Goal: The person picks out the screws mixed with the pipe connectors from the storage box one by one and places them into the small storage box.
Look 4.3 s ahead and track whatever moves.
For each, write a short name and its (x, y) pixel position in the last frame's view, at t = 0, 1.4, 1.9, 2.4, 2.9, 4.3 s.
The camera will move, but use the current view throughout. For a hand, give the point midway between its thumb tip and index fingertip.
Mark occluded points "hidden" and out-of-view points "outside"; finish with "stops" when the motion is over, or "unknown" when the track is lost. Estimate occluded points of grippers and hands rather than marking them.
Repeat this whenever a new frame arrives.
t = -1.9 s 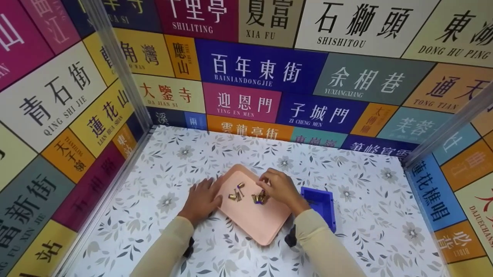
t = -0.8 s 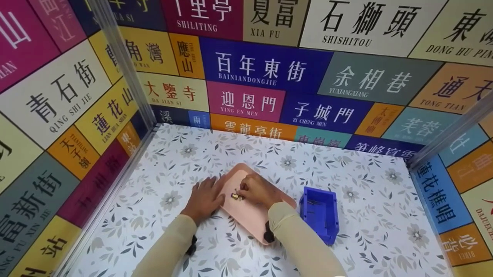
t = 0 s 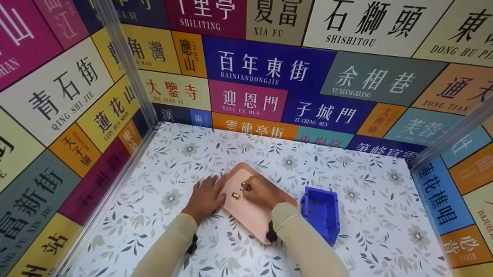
small dark metal screw: (242, 189) (258, 177) (293, 177) (316, 194) (320, 196) (320, 200)
right hand: (251, 187) (263, 175) (299, 176) (323, 192) (327, 196) (329, 198)

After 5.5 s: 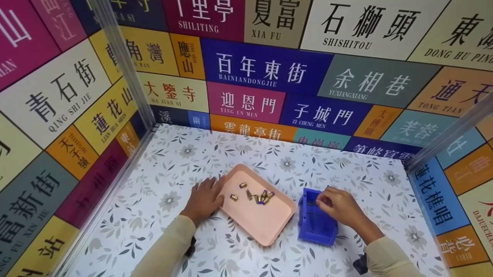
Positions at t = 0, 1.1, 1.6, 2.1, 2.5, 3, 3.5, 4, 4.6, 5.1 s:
small dark metal screw: hidden hidden hidden hidden hidden hidden hidden hidden (242, 186) (260, 174)
right hand: (322, 198) (268, 182) (259, 183) (254, 183) (250, 185) (250, 189) (249, 188) (249, 189) (250, 184) (265, 172)

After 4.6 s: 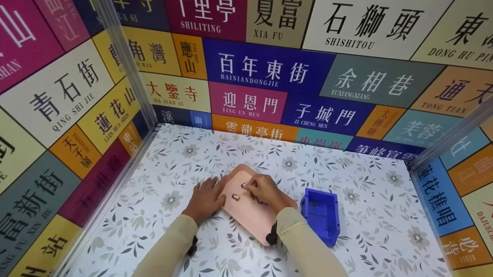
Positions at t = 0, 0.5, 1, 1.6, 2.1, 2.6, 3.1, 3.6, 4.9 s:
small dark metal screw: (243, 185) (262, 174) (292, 179) (319, 187) (323, 191) (324, 193) (325, 193) hidden hidden
right hand: (252, 184) (267, 172) (299, 176) (326, 186) (331, 191) (332, 191) (333, 192) (334, 192) (298, 186)

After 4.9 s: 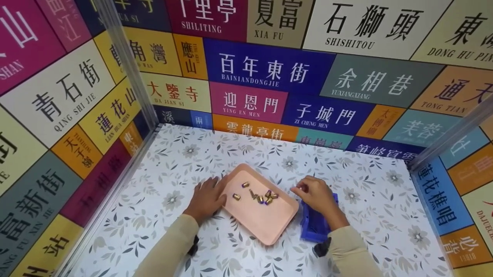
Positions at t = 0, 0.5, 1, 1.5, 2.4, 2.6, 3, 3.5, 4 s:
small dark metal screw: hidden hidden hidden hidden hidden hidden (250, 191) (256, 183) (287, 171)
right hand: (299, 186) (275, 177) (259, 178) (254, 186) (256, 188) (257, 189) (256, 187) (263, 180) (292, 169)

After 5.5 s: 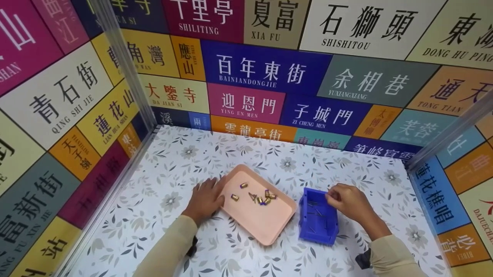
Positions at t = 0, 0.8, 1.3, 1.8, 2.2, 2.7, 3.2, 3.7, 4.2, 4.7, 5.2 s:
small dark metal screw: hidden hidden hidden hidden hidden hidden hidden hidden hidden (252, 194) (262, 181)
right hand: (332, 193) (333, 195) (333, 196) (311, 190) (281, 184) (262, 186) (257, 193) (258, 193) (259, 192) (259, 191) (267, 182)

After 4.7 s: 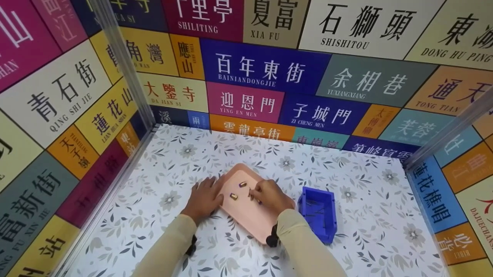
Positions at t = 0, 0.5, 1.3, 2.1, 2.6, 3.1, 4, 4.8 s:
small dark metal screw: (251, 193) (261, 180) (309, 186) (320, 197) (321, 199) hidden hidden hidden
right hand: (257, 190) (266, 181) (315, 186) (327, 199) (328, 200) (327, 201) (284, 193) (257, 188)

